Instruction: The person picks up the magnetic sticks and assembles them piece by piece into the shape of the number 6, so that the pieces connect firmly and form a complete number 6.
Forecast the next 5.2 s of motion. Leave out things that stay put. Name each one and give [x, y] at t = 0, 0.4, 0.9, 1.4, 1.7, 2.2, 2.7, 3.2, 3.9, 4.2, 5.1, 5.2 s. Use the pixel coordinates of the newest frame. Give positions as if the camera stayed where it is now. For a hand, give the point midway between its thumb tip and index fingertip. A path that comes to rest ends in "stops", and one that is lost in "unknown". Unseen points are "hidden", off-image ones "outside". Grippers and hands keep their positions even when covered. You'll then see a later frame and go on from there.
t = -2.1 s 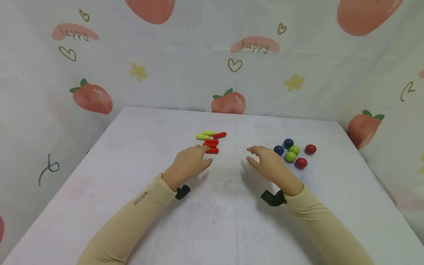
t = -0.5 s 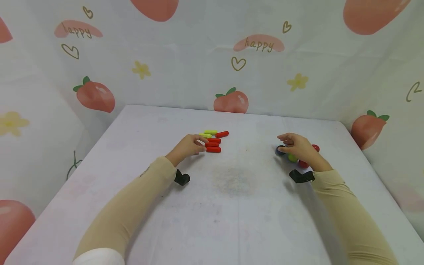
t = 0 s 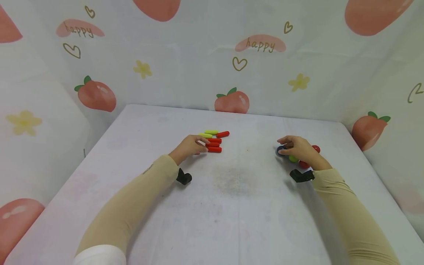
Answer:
red magnetic stick: [215, 149] [215, 149] [215, 149] [216, 150] [215, 150] [226, 144] [231, 155] stops
dark blue magnetic ball: [281, 150] [281, 150] [282, 150] [281, 151] [281, 150] [281, 150] [282, 150] [281, 150] [276, 147] [262, 148] [244, 155] [244, 155]
left hand: [207, 148] [207, 149] [208, 150] [210, 152] [209, 152] [219, 146] [225, 156] stops
right hand: [277, 147] [277, 149] [278, 150] [278, 150] [278, 150] [279, 150] [278, 150] [278, 150] [273, 147] [260, 149] [241, 156] [241, 156]

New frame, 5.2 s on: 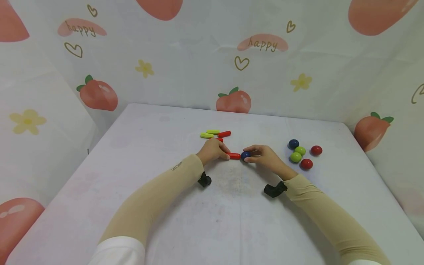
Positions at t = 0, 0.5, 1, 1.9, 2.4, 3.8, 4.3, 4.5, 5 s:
right hand: [242, 156] [241, 155] [241, 155] [250, 151] [279, 142] [307, 162] [304, 164] [304, 163] [305, 160]

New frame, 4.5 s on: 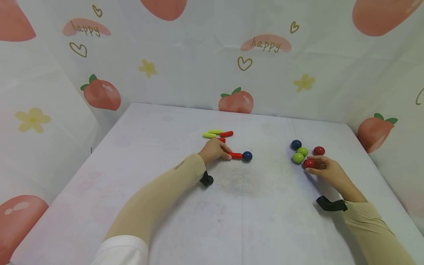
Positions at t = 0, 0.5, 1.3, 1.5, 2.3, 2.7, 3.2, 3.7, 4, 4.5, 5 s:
red magnetic ball: [309, 164] [310, 162] [291, 148] [280, 149] [245, 166] [238, 170] stops
right hand: [307, 164] [308, 161] [289, 149] [277, 150] [242, 168] [234, 171] [233, 173] [232, 172] [232, 172] [232, 172] [237, 158]

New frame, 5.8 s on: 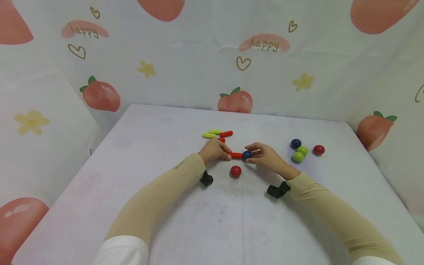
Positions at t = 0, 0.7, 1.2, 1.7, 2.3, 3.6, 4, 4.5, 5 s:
red magnetic ball: [236, 172] [236, 172] [236, 172] [236, 172] [236, 171] [232, 163] [223, 151] [220, 153] [220, 154]
left hand: [230, 156] [230, 156] [230, 157] [231, 152] [239, 172] [234, 164] [224, 151] [220, 152] [221, 152]

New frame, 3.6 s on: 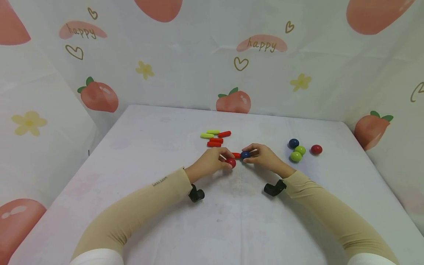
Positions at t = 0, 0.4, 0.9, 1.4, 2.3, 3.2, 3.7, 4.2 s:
red magnetic ball: [231, 163] [221, 151] [218, 154] stops
left hand: [232, 164] [222, 151] [218, 152] [219, 152] [222, 153] [222, 154] [215, 143] [209, 140]

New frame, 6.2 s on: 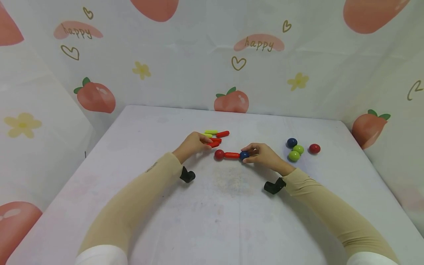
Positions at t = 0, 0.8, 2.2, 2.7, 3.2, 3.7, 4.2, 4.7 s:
red magnetic stick: [213, 145] [215, 157] [216, 167] stops
left hand: [210, 146] [213, 159] [215, 164] stops

